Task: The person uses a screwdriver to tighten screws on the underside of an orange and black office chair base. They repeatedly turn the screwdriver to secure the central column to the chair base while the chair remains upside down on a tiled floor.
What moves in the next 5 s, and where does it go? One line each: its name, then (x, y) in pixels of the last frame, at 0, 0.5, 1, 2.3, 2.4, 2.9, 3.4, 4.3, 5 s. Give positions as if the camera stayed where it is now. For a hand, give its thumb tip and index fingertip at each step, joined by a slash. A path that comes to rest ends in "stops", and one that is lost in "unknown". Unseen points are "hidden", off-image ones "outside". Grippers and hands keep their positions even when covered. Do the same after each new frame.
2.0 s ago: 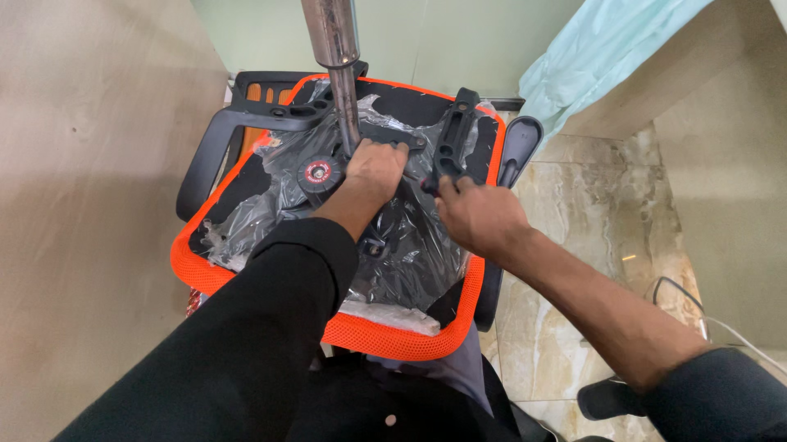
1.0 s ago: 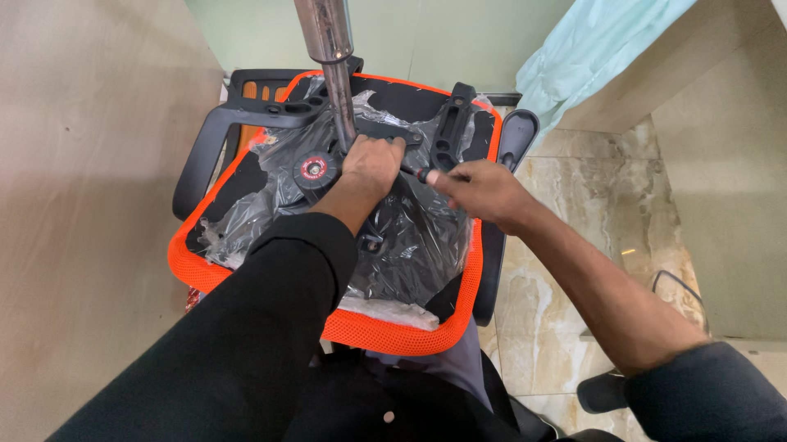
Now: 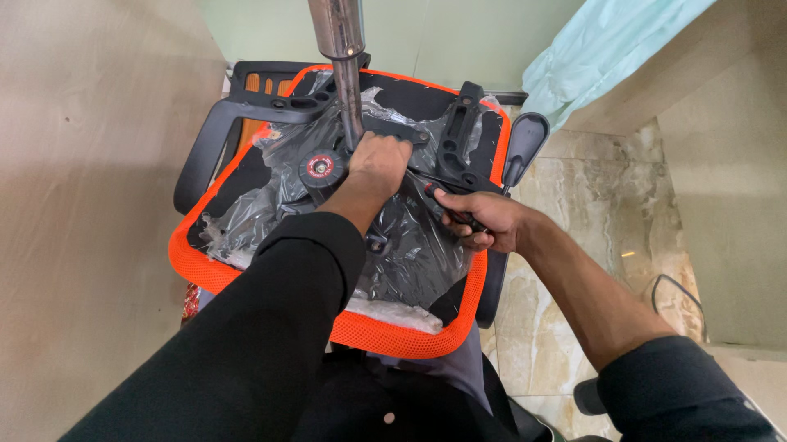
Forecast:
red and black screwdriver: (440, 200) (433, 199) (435, 183) (442, 184) (440, 186) (442, 187) (446, 195) (448, 200) (448, 208)
left hand: (393, 166)/(399, 155) (393, 161)/(399, 152) (391, 166)/(398, 150) (393, 165)/(400, 147) (392, 169)/(399, 150) (398, 167)/(403, 156) (393, 181)/(399, 165) (391, 183)/(397, 167) (380, 182)/(389, 174)
right hand: (442, 197)/(455, 223) (442, 223)/(458, 214) (449, 203)/(453, 183) (446, 202)/(468, 189) (440, 209)/(463, 193) (444, 208)/(468, 201) (444, 215)/(470, 205) (454, 221)/(463, 214) (454, 228)/(460, 214)

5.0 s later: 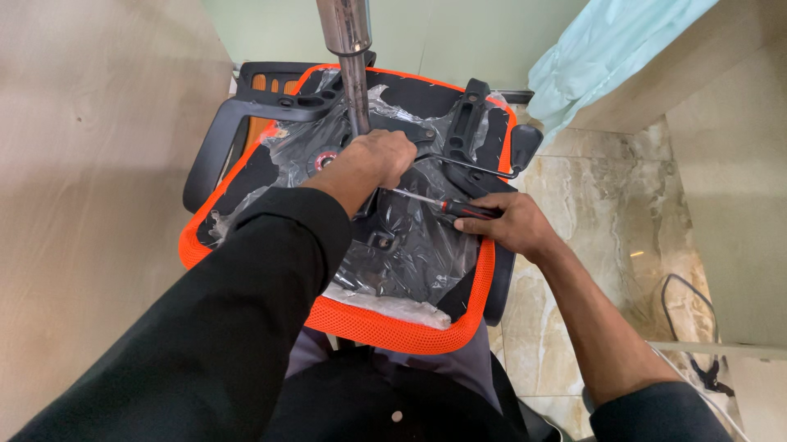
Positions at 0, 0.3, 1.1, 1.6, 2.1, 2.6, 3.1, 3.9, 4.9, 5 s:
red and black screwdriver: (453, 207) (456, 202) (452, 195) (447, 189) (445, 192) (452, 200) (447, 203) (450, 195) (440, 191) (437, 190)
left hand: (385, 181)/(393, 173) (393, 188)/(395, 166) (389, 181)/(398, 163) (390, 181)/(395, 167) (388, 180)/(394, 161) (391, 180)/(394, 156) (378, 178)/(387, 171) (384, 183)/(391, 165) stops
right hand: (458, 227)/(465, 213) (459, 223)/(468, 201) (457, 216)/(467, 194) (460, 213)/(464, 188) (460, 216)/(461, 184) (461, 224)/(466, 194) (459, 228)/(464, 202) (469, 220)/(464, 187) (445, 219)/(443, 184) (457, 213)/(446, 182)

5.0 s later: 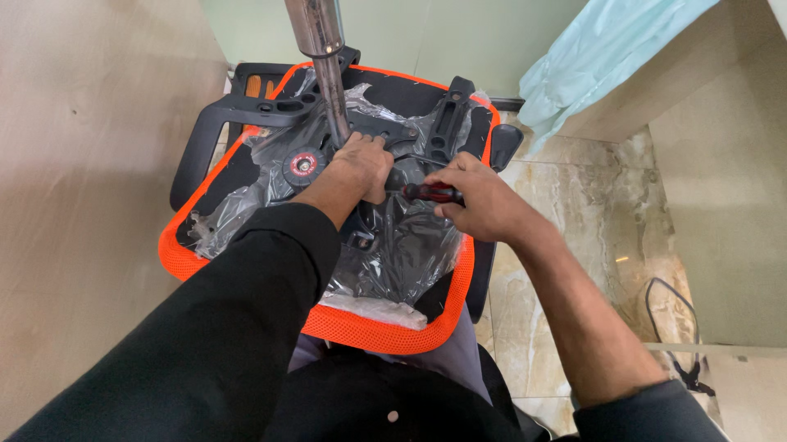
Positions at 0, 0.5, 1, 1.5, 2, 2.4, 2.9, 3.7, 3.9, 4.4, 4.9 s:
red and black screwdriver: (418, 192) (418, 192) (423, 189) (423, 193) (421, 192) (420, 184) (418, 184) (423, 183) stops
left hand: (375, 195)/(378, 168) (374, 191)/(378, 166) (376, 190)/(381, 167) (376, 186)/(380, 166) stops
right hand: (439, 214)/(427, 183) (428, 216)/(430, 179) (428, 212)/(439, 173) (424, 223)/(437, 181) (418, 212)/(436, 180) (444, 172)/(460, 183) (438, 177)/(455, 182) (441, 210)/(436, 174) (446, 183)/(448, 163) (445, 183)/(449, 160) (443, 189)/(444, 165)

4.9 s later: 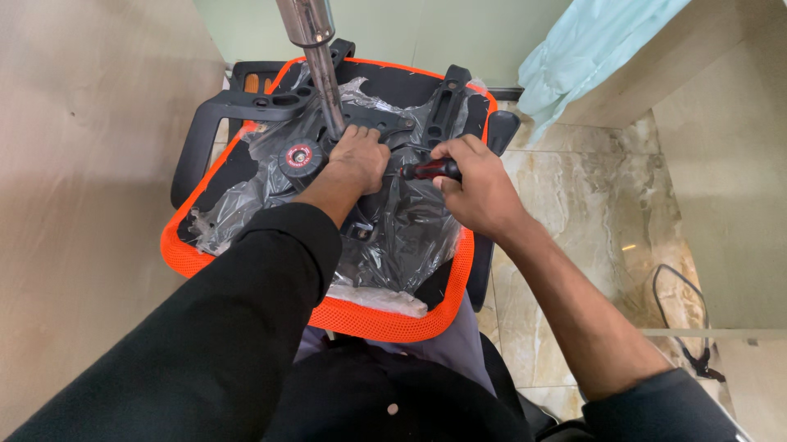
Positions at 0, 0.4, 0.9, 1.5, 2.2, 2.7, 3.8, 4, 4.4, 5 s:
right hand: (437, 180)/(438, 156) (427, 188)/(435, 150) (429, 193)/(435, 156) (442, 184)/(435, 155) (435, 165)/(451, 152) (440, 166)/(443, 147) (444, 164)/(461, 159) (434, 186)/(442, 151) (441, 157)/(451, 177) (428, 175)/(427, 146)

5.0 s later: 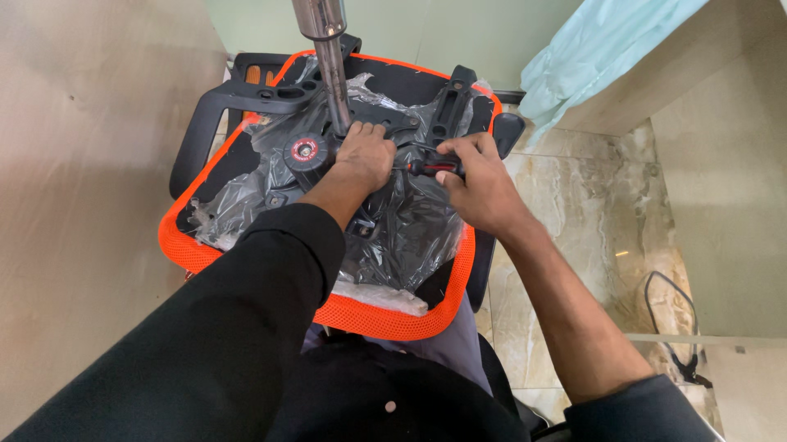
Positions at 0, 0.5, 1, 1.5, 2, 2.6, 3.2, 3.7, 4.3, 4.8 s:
right hand: (439, 175)/(440, 146) (434, 188)/(452, 167) (441, 162)/(456, 165) (449, 162)/(463, 178) (454, 150)/(463, 161) (442, 156)/(452, 163) (448, 167)/(454, 170) (452, 152)/(460, 165) (446, 168)/(459, 164) (456, 156)/(464, 165)

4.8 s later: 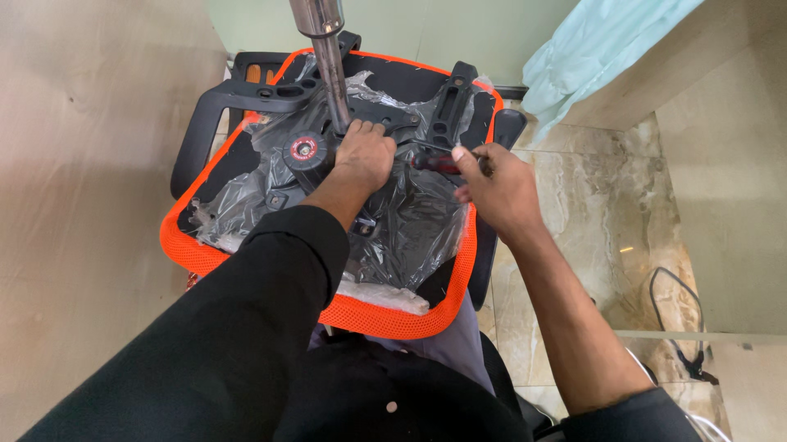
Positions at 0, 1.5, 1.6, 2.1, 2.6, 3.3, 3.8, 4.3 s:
left hand: (383, 156)/(382, 151) (381, 161)/(382, 151) (382, 158)/(381, 151) (382, 160)/(382, 151) (380, 166)/(383, 152) (387, 165)/(384, 151) (388, 165)/(384, 151) (393, 168)/(385, 150)
right hand: (457, 154)/(466, 163) (460, 153)/(471, 157) (458, 156)/(463, 163) (455, 148)/(468, 167) (451, 163)/(465, 175) (446, 174)/(460, 160) (451, 157)/(463, 159) (458, 151)/(458, 172)

